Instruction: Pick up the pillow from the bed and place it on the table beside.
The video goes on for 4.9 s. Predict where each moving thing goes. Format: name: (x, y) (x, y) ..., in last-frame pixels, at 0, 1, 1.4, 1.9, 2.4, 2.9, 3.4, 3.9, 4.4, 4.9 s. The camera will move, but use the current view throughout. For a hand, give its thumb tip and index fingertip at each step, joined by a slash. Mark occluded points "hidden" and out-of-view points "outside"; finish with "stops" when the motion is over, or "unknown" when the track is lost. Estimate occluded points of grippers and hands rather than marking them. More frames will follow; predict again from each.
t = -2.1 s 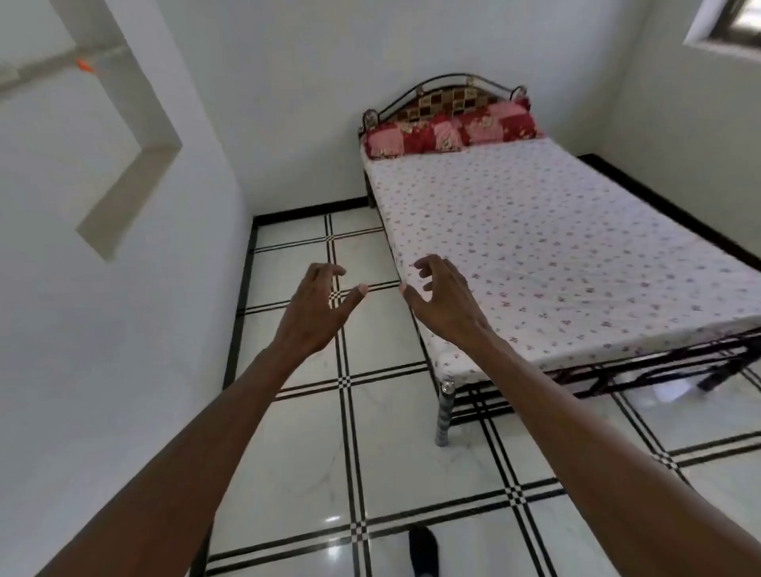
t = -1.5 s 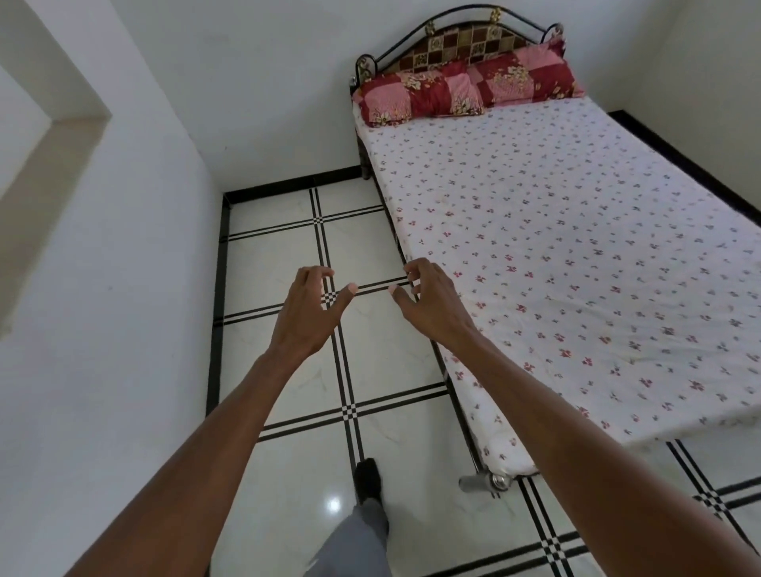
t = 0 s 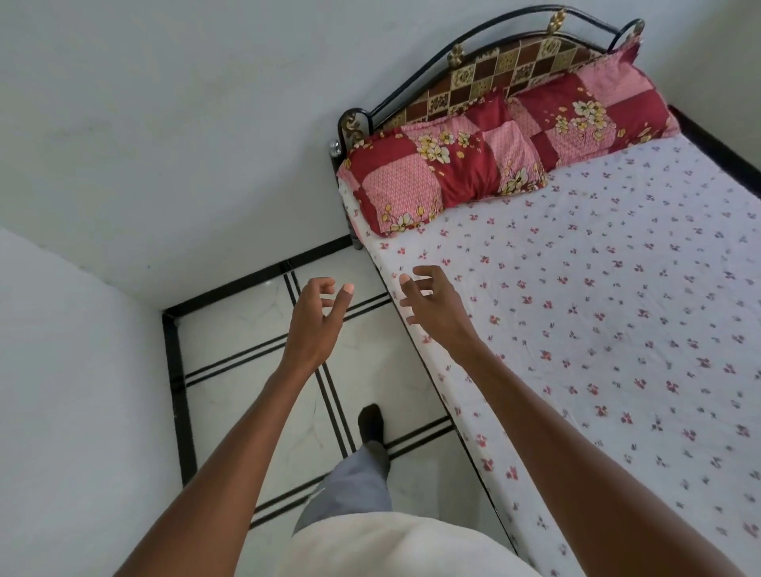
red and pink floral pillow: (442, 174) (442, 174) (438, 164) (438, 161) (468, 151) (571, 308) outside hidden hidden hidden
left hand: (350, 286)/(338, 282) (437, 95)/(430, 101) (447, 115)/(439, 111) (446, 117)/(440, 126) (485, 92)/(486, 98) (627, 231)/(627, 232) outside unknown
right hand: (404, 273)/(416, 268) (465, 126)/(474, 144) (466, 154)/(479, 185) (466, 149)/(473, 179) (507, 155)/(513, 188) (632, 383)/(632, 412) outside unknown

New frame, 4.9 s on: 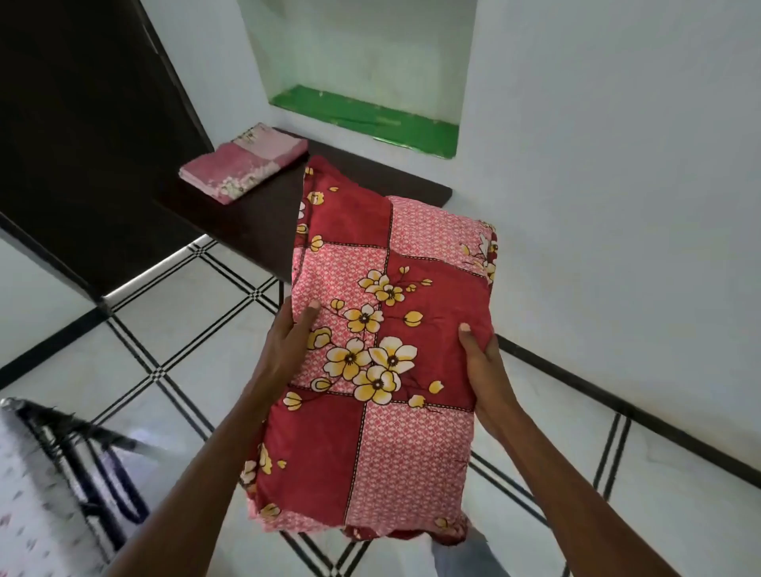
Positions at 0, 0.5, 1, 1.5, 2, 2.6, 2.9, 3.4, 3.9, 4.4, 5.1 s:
red and pink floral pillow: (376, 355) (359, 225) stops
left hand: (315, 298)/(310, 286) (335, 171)/(333, 169) (341, 173)/(342, 170) (326, 173)/(329, 176) (170, 233)/(175, 243) outside outside outside outside outside unknown
right hand: (463, 321)/(471, 316) (408, 198)/(421, 208) (384, 190)/(410, 197) (377, 188)/(399, 182) (202, 218)/(202, 216) (14, 234)/(19, 235) outside outside outside outside unknown

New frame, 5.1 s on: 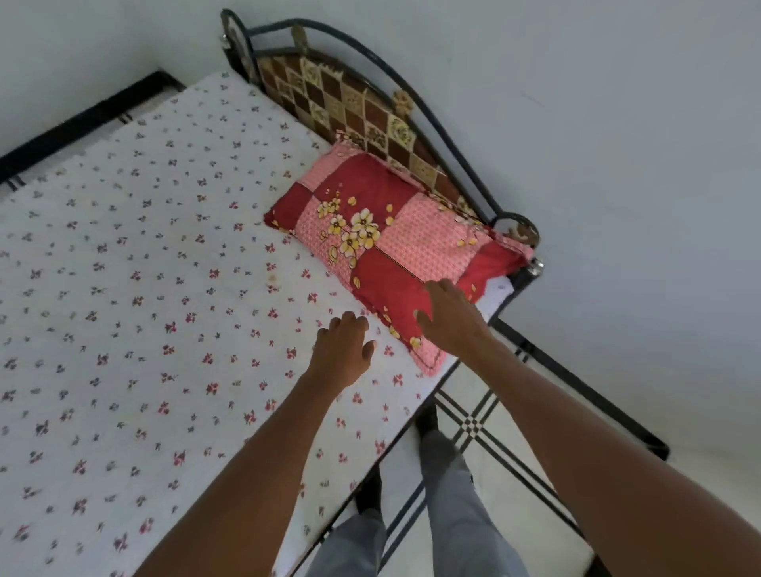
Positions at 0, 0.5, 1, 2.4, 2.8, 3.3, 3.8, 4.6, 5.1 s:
red and pink floral pillow: (390, 244) (386, 244) (388, 246) outside outside hidden hidden outside outside
left hand: (373, 339)/(364, 325) (346, 244)/(334, 272) (344, 237)/(337, 246) unknown
right hand: (420, 310)/(425, 285) (384, 210)/(406, 187) (383, 200)/(395, 202) unknown

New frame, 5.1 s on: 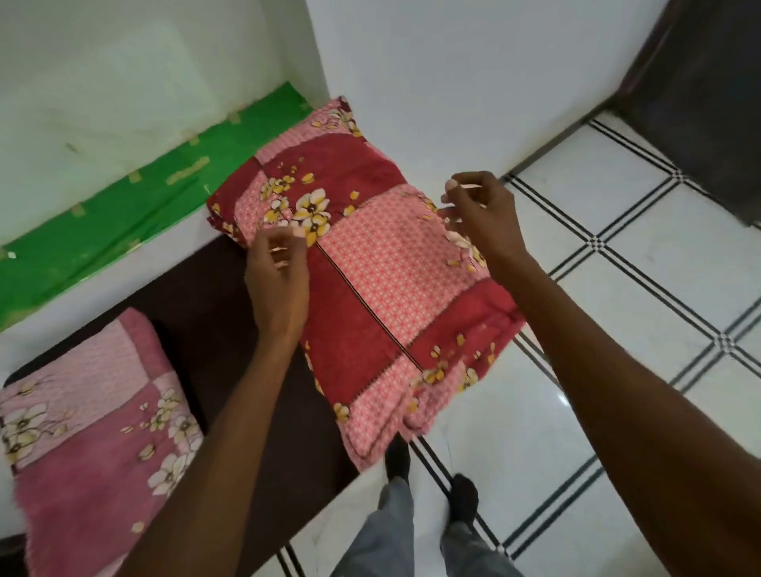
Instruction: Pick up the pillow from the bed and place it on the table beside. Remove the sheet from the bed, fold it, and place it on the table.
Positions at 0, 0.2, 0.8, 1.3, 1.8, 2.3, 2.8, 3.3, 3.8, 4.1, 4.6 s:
left hand: (299, 232)/(297, 233) (460, 291)/(458, 296) outside unknown
right hand: (448, 185)/(452, 187) (533, 296)/(530, 293) outside unknown

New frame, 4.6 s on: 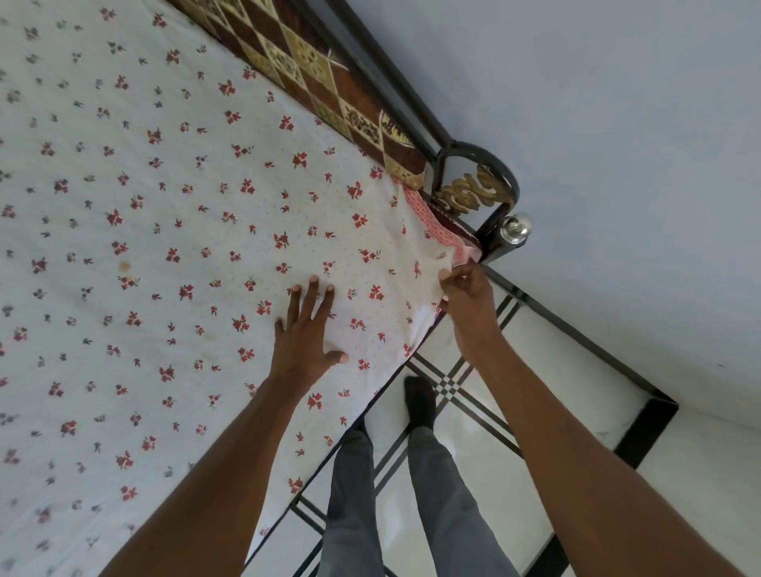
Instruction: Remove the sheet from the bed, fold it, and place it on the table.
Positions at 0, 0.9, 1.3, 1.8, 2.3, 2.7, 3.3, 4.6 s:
white floral bed sheet: (155, 303) outside outside outside outside outside outside outside
left hand: (351, 359)/(325, 286) (295, 396)/(262, 371) (270, 420)/(234, 373) (226, 480)/(196, 443) (202, 566)/(199, 560) (213, 576)/(221, 555) outside outside
right hand: (437, 278)/(444, 277) (184, 324)/(175, 313) (273, 388)/(299, 344) (182, 433)/(181, 419) (175, 539)/(172, 550) (205, 574)/(214, 559) outside outside

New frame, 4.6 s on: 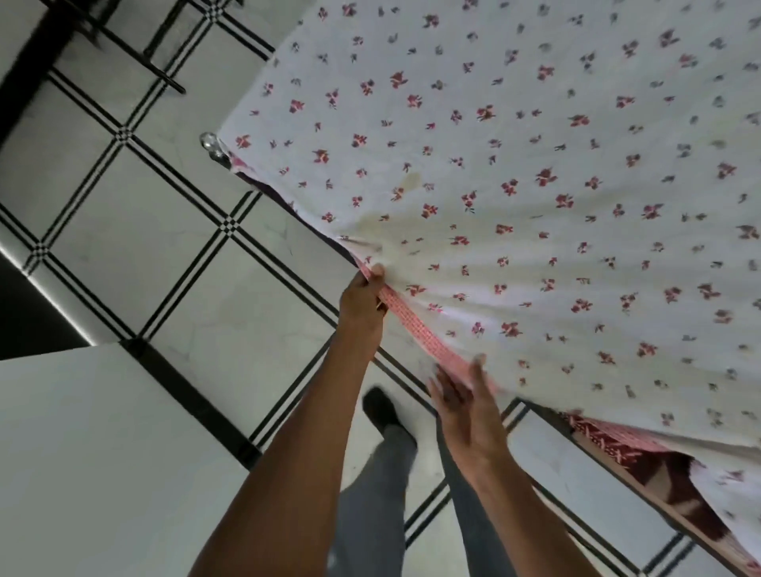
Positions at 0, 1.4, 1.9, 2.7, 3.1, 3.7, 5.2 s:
white floral bed sheet: (559, 190) (358, 55) (328, 5) outside outside outside outside
left hand: (385, 279)/(391, 271) (197, 107)/(207, 114) (192, 79)/(190, 92) (174, 3)/(178, 6) outside outside outside
right hand: (466, 357)/(455, 354) (231, 143)/(243, 153) (192, 85)/(202, 92) outside/(234, 17) outside/(239, 26) outside outside

